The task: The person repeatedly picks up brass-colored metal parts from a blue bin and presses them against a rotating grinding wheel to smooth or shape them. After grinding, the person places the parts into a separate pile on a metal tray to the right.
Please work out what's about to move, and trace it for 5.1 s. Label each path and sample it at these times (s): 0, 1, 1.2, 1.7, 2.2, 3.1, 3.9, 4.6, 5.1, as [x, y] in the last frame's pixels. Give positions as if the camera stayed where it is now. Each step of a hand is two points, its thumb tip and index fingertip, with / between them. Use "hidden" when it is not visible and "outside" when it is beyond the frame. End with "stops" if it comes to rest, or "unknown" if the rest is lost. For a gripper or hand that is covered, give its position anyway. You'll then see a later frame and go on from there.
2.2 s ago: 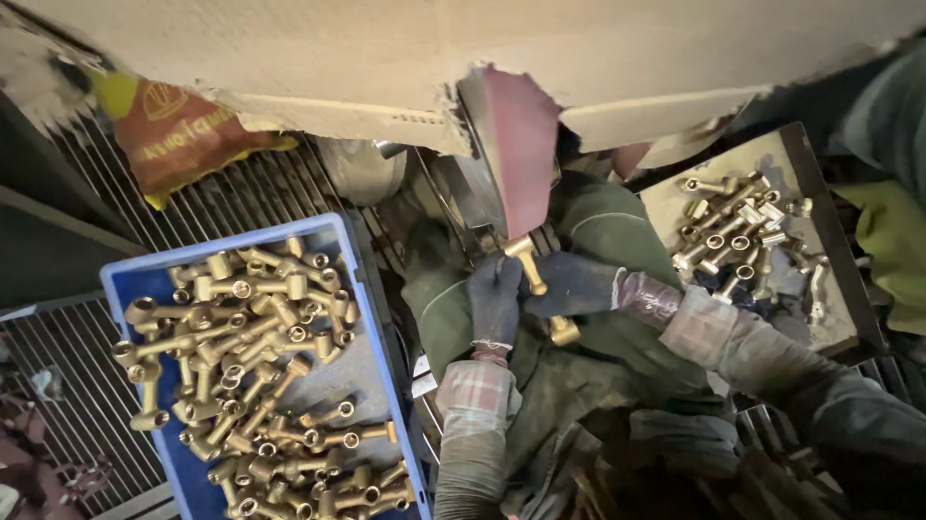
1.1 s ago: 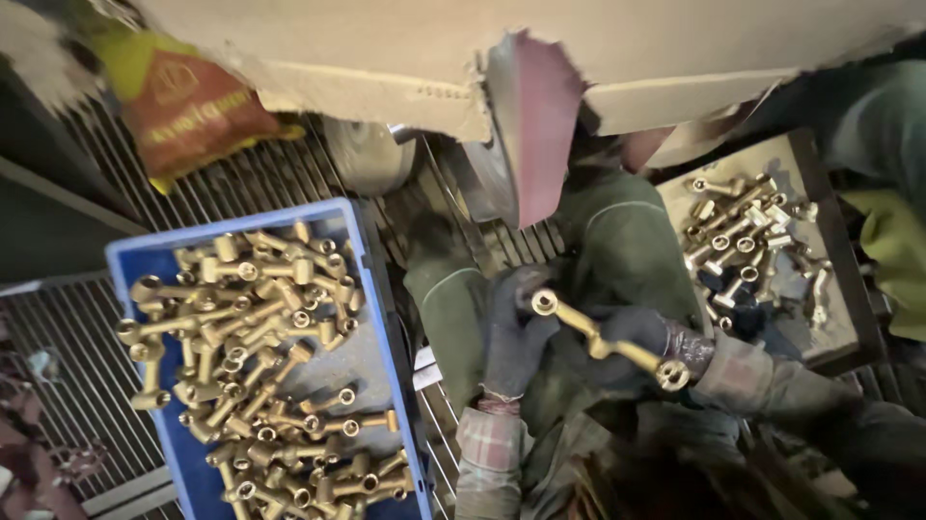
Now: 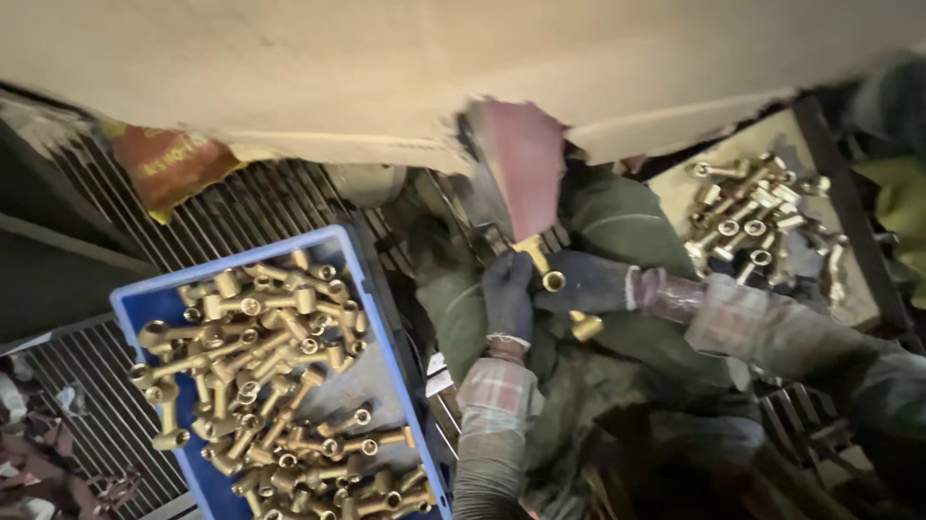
brass pipe fitting with three sockets: [556, 285] [560, 291] [551, 271] [564, 291] [557, 274] [593, 372] [606, 261] [562, 200] [579, 200]
left hand: [525, 259]/[533, 254] [529, 263]/[535, 266] [525, 248]/[526, 246] [535, 258]/[541, 262] [527, 247]/[531, 261] [562, 385]/[553, 331] [562, 312]/[551, 282] [545, 234]/[548, 234] [546, 235]/[547, 248]
right hand: [539, 309]/[537, 301] [545, 311]/[552, 299] [533, 278]/[532, 274] [552, 309]/[562, 302] [536, 290]/[543, 290] [614, 421]/[585, 397] [595, 281]/[586, 255] [554, 198]/[544, 184] [565, 207]/[551, 202]

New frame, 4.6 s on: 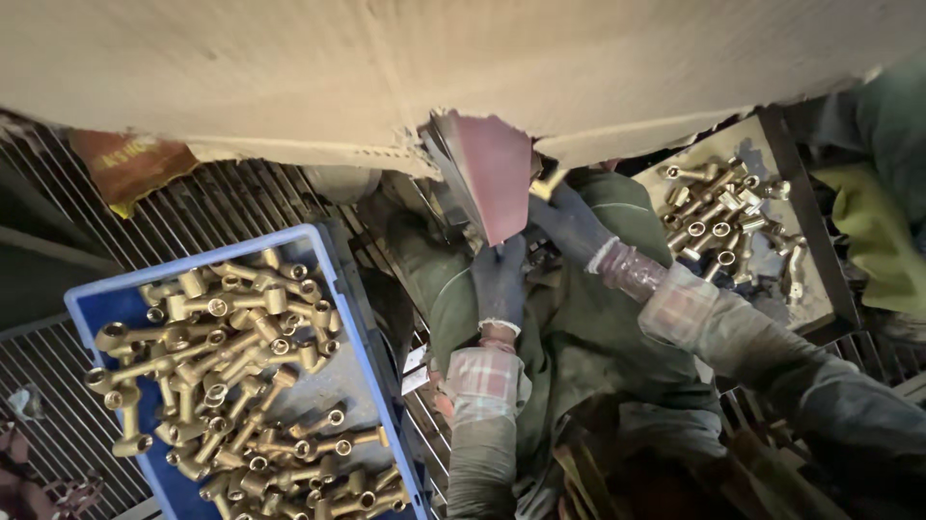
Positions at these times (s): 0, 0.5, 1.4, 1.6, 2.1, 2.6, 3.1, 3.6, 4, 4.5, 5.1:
brass pipe fitting with three sockets: [532, 202] [549, 202] [589, 283] [577, 236] [545, 201] [545, 190] [586, 267] [555, 319] [528, 285] [528, 281] [529, 277]
left hand: [515, 236]/[519, 235] [517, 236]/[518, 249] [551, 331]/[532, 302] [534, 286]/[532, 270] [511, 235]/[515, 249] [513, 229]/[521, 233] [542, 313]/[514, 275] [527, 306]/[521, 282] [506, 256]/[509, 258] [551, 234]/[551, 230] [500, 252]/[508, 251]
right hand: [524, 200]/[514, 186] [535, 209]/[522, 204] [585, 290]/[563, 275] [565, 252]/[553, 253] [527, 206]/[523, 211] [527, 199]/[527, 185] [569, 287]/[559, 249] [548, 345]/[536, 320] [522, 306]/[512, 294] [665, 280]/[654, 266] [523, 293]/[531, 291]

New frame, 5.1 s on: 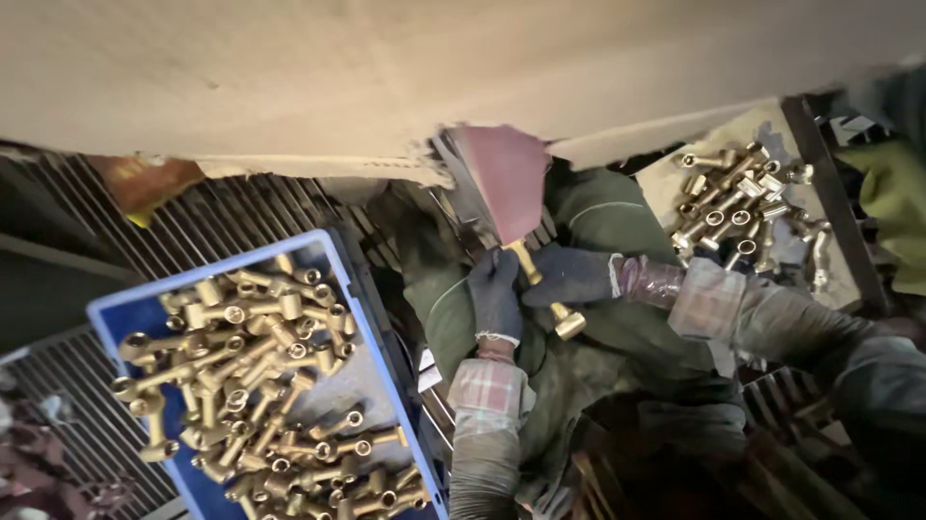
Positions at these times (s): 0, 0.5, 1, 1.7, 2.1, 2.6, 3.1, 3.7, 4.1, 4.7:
brass pipe fitting with three sockets: [538, 283] [545, 281] [547, 285] [551, 287] [546, 281] [550, 280] [549, 285] [562, 293] [581, 365] [550, 292]
left hand: [508, 258]/[517, 257] [513, 259]/[518, 250] [517, 261]/[523, 254] [521, 259]/[524, 263] [518, 257]/[524, 251] [524, 254]/[525, 249] [524, 256]/[528, 269] [536, 271]/[539, 282] [540, 339]/[528, 314] [528, 268]/[526, 266]
right hand: [533, 301]/[541, 298] [534, 299]/[535, 287] [538, 305]/[546, 295] [550, 313]/[554, 302] [537, 299]/[544, 291] [542, 302]/[547, 295] [537, 305]/[544, 300] [555, 323]/[557, 309] [571, 382]/[574, 393] [535, 318]/[533, 297]

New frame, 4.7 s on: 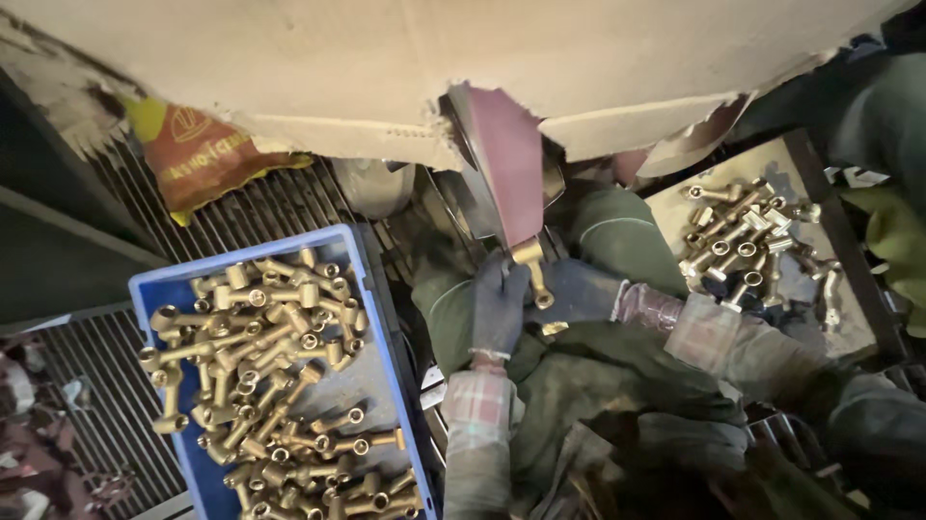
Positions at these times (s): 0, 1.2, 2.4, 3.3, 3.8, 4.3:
brass pipe fitting with three sockets: [543, 296] [545, 296] [539, 288] [542, 287] [542, 278] [575, 361]
left hand: [522, 269]/[521, 269] [521, 268]/[524, 266] [513, 270]/[517, 270] [513, 265]/[514, 261] [515, 254]/[522, 258] [537, 365]/[527, 316]
right hand: [528, 321]/[528, 302] [531, 317]/[535, 304] [526, 310]/[533, 308] [528, 309]/[533, 303] [531, 301]/[534, 298] [585, 403]/[551, 369]

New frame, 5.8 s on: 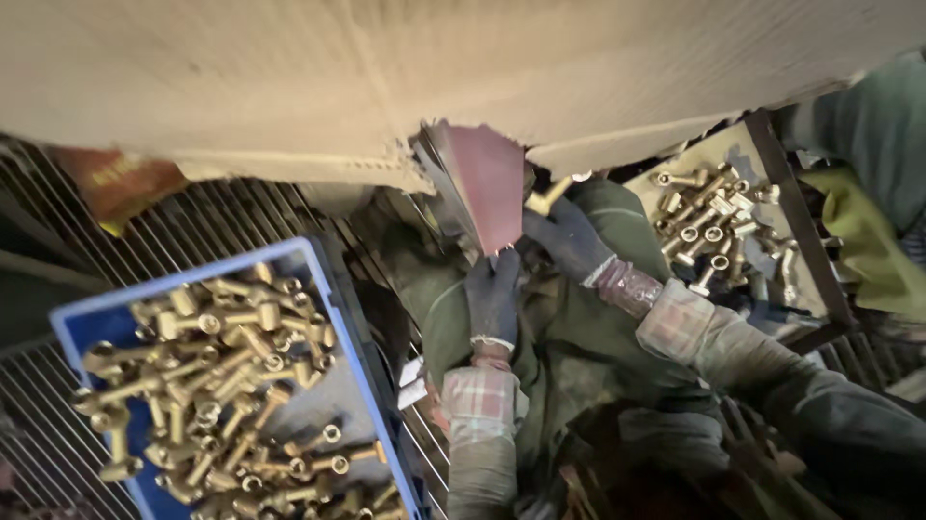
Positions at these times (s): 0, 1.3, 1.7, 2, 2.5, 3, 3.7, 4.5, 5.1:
brass pipe fitting with three sockets: [540, 205] [576, 258] [541, 199] [547, 210] [547, 217] [722, 248] hidden hidden hidden
left hand: [511, 250]/[518, 256] [535, 310]/[526, 285] [510, 247]/[516, 262] [508, 252]/[510, 259] [517, 261]/[519, 269] [598, 322]/[586, 295] [520, 351]/[523, 338] [320, 429]/[327, 424] [469, 497]/[484, 478]
right hand: [520, 217]/[512, 212] [560, 276]/[549, 275] [518, 209]/[520, 222] [523, 216]/[522, 230] [530, 224]/[527, 233] [718, 257]/[708, 241] [587, 319]/[572, 294] [533, 331]/[527, 309] [508, 449]/[470, 399]

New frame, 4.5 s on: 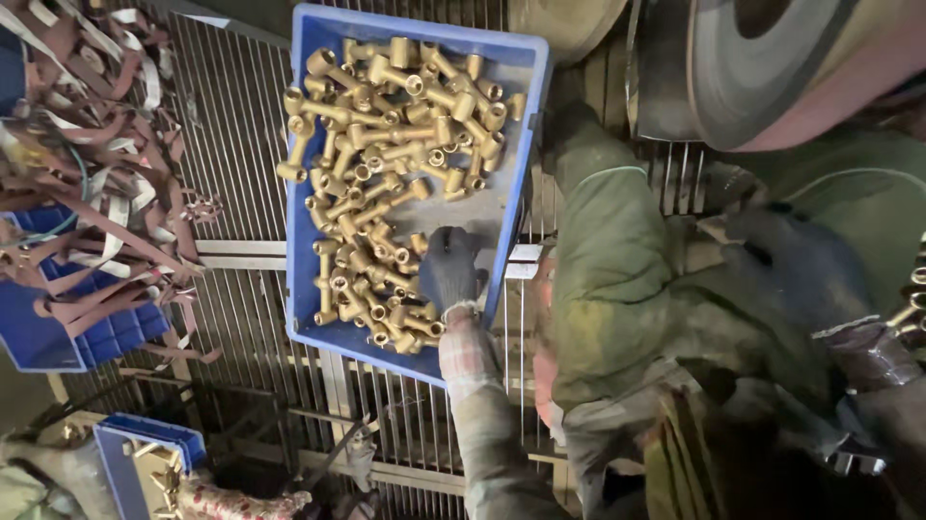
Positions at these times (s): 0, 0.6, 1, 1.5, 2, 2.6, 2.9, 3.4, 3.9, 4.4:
brass pipe fitting with three sockets: hidden [657, 343] [685, 305] [723, 287] [738, 220] [732, 226] [725, 217] [725, 223] [728, 222] [738, 221]
left hand: [456, 232]/[459, 233] [605, 345]/[623, 341] [574, 248]/[565, 229] [712, 269]/[716, 254] [738, 177]/[742, 176] [723, 185]/[721, 192] [714, 173]/[712, 185] [713, 164]/[720, 166] [725, 182]/[718, 190] [708, 163]/[709, 183]
right hand: [730, 254]/[738, 230] [642, 338]/[642, 272] [657, 344]/[650, 312] [696, 313]/[686, 294] [716, 235]/[717, 225] [711, 251]/[714, 239] [713, 225]/[706, 222] [708, 211]/[716, 220] [712, 238]/[725, 234] [724, 197]/[703, 189]

